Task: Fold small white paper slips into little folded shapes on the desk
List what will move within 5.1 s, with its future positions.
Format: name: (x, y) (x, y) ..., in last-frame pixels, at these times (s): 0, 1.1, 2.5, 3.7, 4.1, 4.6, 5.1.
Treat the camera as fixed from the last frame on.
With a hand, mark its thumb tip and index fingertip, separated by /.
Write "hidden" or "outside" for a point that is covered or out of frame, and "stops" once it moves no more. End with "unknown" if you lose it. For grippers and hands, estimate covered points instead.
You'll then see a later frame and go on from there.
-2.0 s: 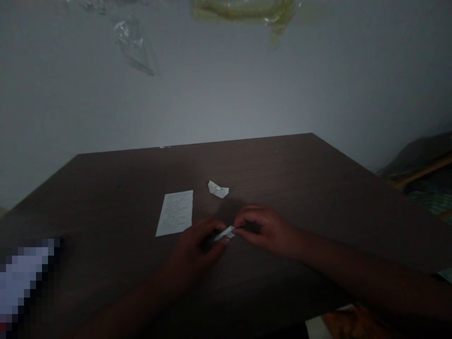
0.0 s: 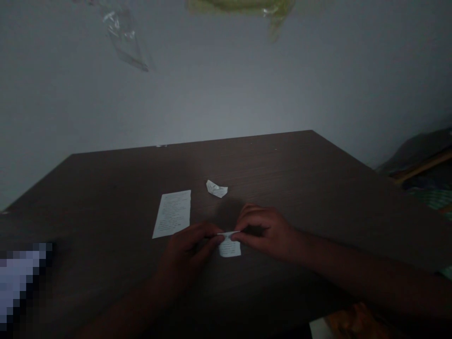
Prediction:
small folded white paper slip: (230, 243) (230, 242) (228, 222) (224, 239) (231, 236) (224, 237) (225, 236)
left hand: (219, 236)/(224, 239) (219, 238)/(227, 244) (222, 244)/(225, 253) (212, 227)/(220, 225) (216, 238)/(224, 244) (210, 238)/(215, 245) (216, 236)/(223, 241)
right hand: (231, 240)/(234, 241) (231, 235)/(235, 241) (234, 217)/(233, 220) (233, 233)/(229, 236) (231, 237)/(230, 238) (231, 239)/(234, 246) (229, 237)/(233, 243)

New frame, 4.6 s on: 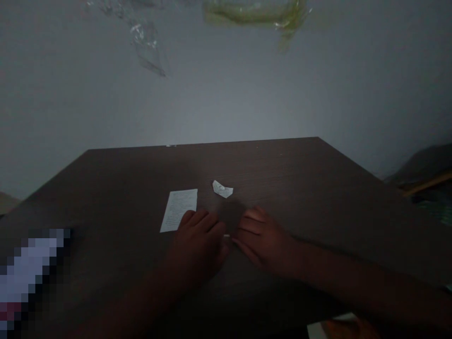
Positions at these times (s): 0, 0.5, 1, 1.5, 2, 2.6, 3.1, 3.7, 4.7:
small folded white paper slip: (227, 236) (229, 235) (228, 236) (227, 231) (226, 226) (227, 228) (228, 229) (226, 232) (224, 225)
left hand: (213, 237)/(219, 243) (220, 235)/(226, 240) (217, 233)/(220, 242) (220, 234)/(226, 241) (207, 225)/(207, 235) (220, 234)/(223, 246) (218, 228)/(222, 236) (216, 231)/(219, 244) (210, 228)/(214, 231)
right hand: (234, 238)/(237, 245) (232, 236)/(236, 242) (234, 236)/(236, 243) (231, 236)/(234, 241) (235, 230)/(234, 234) (231, 240)/(235, 248) (234, 232)/(233, 236) (235, 237)/(234, 243) (237, 229)/(233, 232)

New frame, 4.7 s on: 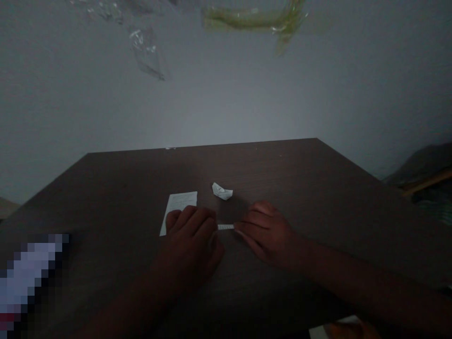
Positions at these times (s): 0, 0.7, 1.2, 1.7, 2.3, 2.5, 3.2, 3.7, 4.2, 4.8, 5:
small folded white paper slip: (225, 227) (228, 229) (231, 237) (232, 233) (234, 233) (232, 234) (231, 232) (232, 233) (230, 234) (231, 225) (230, 224)
left hand: (211, 230)/(215, 233) (219, 236)/(220, 249) (217, 243)/(217, 249) (226, 269)/(238, 256) (218, 259)/(234, 249) (217, 258)/(234, 248) (216, 247)/(231, 228) (219, 235)/(229, 225) (229, 239)/(238, 221) (219, 241)/(233, 233) (219, 245)/(236, 233)
right hand: (238, 231)/(234, 234) (251, 217)/(252, 227) (246, 220)/(246, 225) (243, 239)/(238, 236) (237, 222)/(238, 225) (239, 236)/(238, 227) (239, 243)/(232, 229) (237, 246)/(232, 230) (236, 245)/(227, 228) (236, 238)/(228, 227) (241, 231)/(233, 225)

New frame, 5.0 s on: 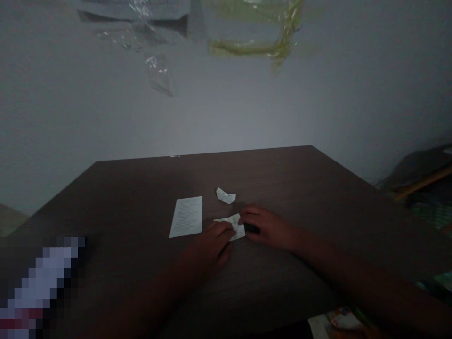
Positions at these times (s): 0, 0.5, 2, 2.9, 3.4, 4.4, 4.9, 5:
left hand: (224, 246)/(240, 235) (221, 247)/(233, 245) (218, 255)/(233, 251) (220, 256)/(236, 247) (221, 258)/(235, 248) (218, 256)/(233, 247) (215, 258)/(234, 248) (215, 259)/(235, 247)
right hand: (244, 234)/(236, 228) (241, 235)/(239, 239) (240, 233)/(241, 236) (237, 233)/(235, 236) (240, 253)/(239, 238) (241, 253)/(237, 236) stops

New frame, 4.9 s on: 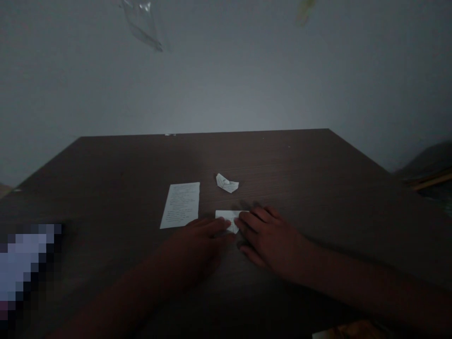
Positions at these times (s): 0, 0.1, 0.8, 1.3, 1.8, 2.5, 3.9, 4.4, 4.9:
left hand: (211, 252)/(233, 241) (211, 252)/(234, 240) (213, 247)/(234, 232) (209, 249)/(231, 239) (208, 252)/(233, 236) (213, 259)/(239, 237) (210, 269)/(239, 238) (211, 269)/(241, 237) (210, 269)/(243, 237)
right hand: (240, 247)/(237, 226) (240, 247)/(237, 226) (239, 247)/(236, 226) (239, 247)/(233, 221) (242, 240)/(239, 233) (241, 228)/(241, 219) (243, 235)/(249, 228) (249, 224)/(253, 221) (247, 229)/(251, 226)

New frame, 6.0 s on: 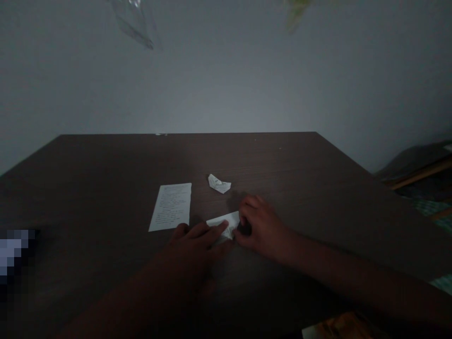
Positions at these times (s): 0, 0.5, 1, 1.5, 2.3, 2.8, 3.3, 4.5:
small folded white paper slip: (228, 223) (229, 224) (224, 230) (221, 233) (221, 233) (221, 231) stops
left hand: (198, 275)/(234, 243) (209, 258)/(232, 246) (203, 251)/(226, 241) (198, 241)/(222, 238) (210, 236)/(218, 237) (211, 235)/(216, 236) (210, 236)/(213, 237) (207, 244)/(214, 235)
right hand: (237, 227)/(243, 225) (243, 214)/(243, 216) (237, 242)/(225, 242) (238, 244)/(225, 241) (237, 257)/(222, 256) stops

